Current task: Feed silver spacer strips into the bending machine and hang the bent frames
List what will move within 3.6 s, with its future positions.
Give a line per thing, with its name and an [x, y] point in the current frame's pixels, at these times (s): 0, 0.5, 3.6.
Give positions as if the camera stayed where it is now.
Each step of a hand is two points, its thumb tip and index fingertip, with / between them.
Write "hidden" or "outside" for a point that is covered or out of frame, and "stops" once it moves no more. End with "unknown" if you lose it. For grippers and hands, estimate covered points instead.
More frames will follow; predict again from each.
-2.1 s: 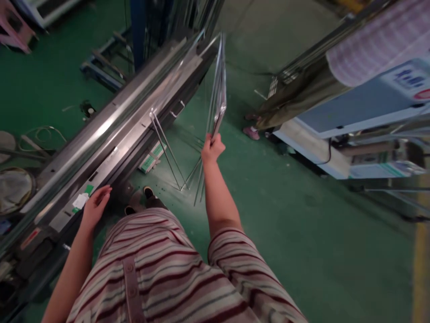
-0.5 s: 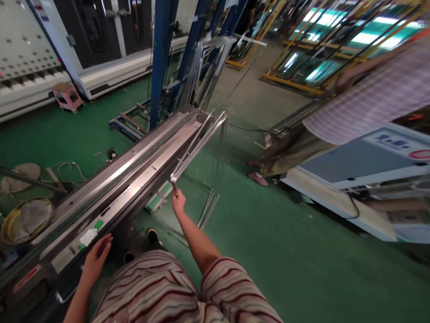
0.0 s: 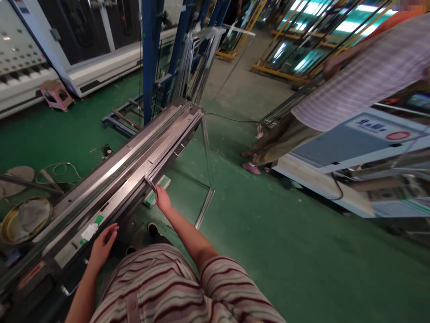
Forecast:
bunch of silver spacer frames: [180, 170] [181, 173] [185, 161]
left hand: [117, 231]/[117, 224] [136, 210]/[138, 203] [18, 232]/outside
right hand: [157, 194]/[154, 185] [160, 205]/[157, 201] [140, 156]/[142, 153]

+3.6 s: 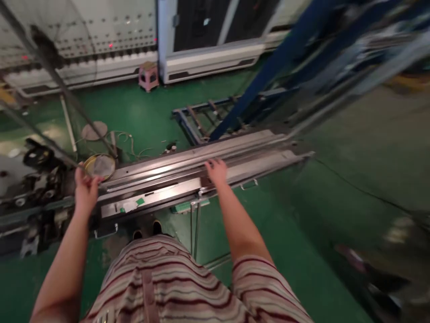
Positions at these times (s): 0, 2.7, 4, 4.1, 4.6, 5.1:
single silver rectangular spacer frame: [181, 167] [76, 201] outside outside [64, 195] [147, 173]
left hand: [98, 180]/[79, 167] outside outside outside [11, 204]/outside [87, 183]/[73, 168]
right hand: [205, 163]/[207, 161] [114, 180]/[112, 184] outside outside [103, 163]/[110, 153] [184, 159]/[190, 153]

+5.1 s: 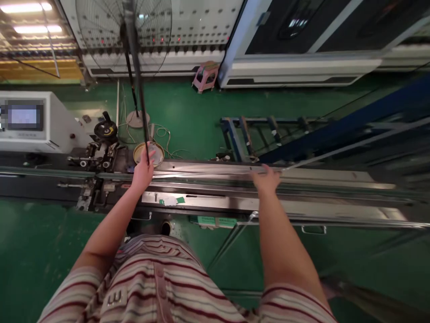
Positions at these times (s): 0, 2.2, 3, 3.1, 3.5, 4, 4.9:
single silver rectangular spacer frame: [208, 172] [182, 189] [203, 187] [203, 185] [203, 181] [193, 180] [117, 177]
left hand: [153, 162]/[147, 144] [127, 173]/[111, 156] [150, 172]/[137, 153] [155, 172]/[144, 153] [159, 171]/[151, 153] [151, 171]/[147, 152] [58, 163]/[52, 150]
right hand: [250, 170]/[260, 166] [229, 187]/[230, 186] [245, 190]/[243, 188] [246, 188]/[245, 188] [243, 185]/[242, 185] [234, 184]/[232, 183] [155, 181]/[162, 179]

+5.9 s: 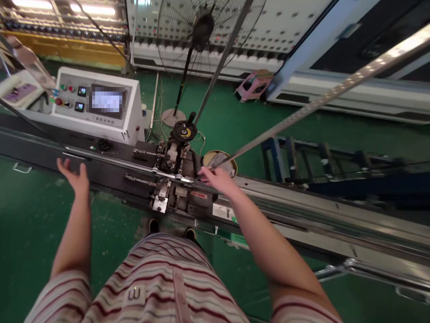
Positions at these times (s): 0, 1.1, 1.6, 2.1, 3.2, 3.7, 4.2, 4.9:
single silver rectangular spacer frame: [141, 168] [232, 175] [356, 216] [313, 210] [230, 185] [222, 183] [178, 176] [153, 175]
left hand: [90, 172]/[67, 166] [182, 162]/[158, 148] [279, 185]/[272, 166] [254, 182]/[255, 164] unknown
right hand: [201, 170]/[197, 175] [352, 150]/[367, 128] outside [361, 223]/[378, 232] [266, 198]/[281, 190] [357, 196]/[339, 199] [261, 187]/[255, 190] [172, 168]/[168, 171]

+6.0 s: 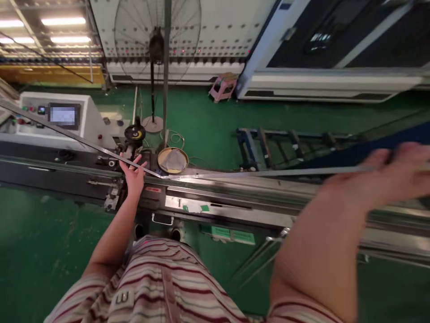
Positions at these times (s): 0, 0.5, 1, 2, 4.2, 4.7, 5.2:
single silver rectangular spacer frame: [215, 174] [259, 195] [208, 189] [117, 170] outside outside outside
left hand: [144, 165]/[121, 155] [184, 172]/[174, 156] [138, 168]/[131, 152] unknown
right hand: [374, 150]/[418, 138] [334, 191]/[390, 201] [255, 194]/[265, 195] [181, 173]/[189, 168] unknown

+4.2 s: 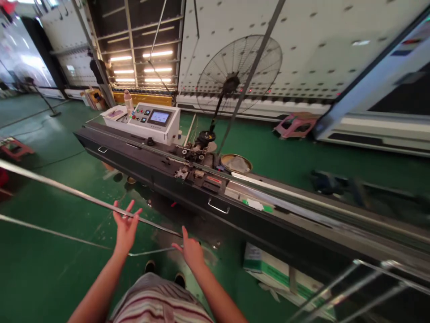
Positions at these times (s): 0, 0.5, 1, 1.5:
single silver rectangular spacer frame: [94, 220] [108, 205] [115, 200] [125, 201]
left hand: [138, 213]/[117, 200] [83, 202]/[66, 195] [70, 202]/[75, 193] [87, 192]/[87, 180]

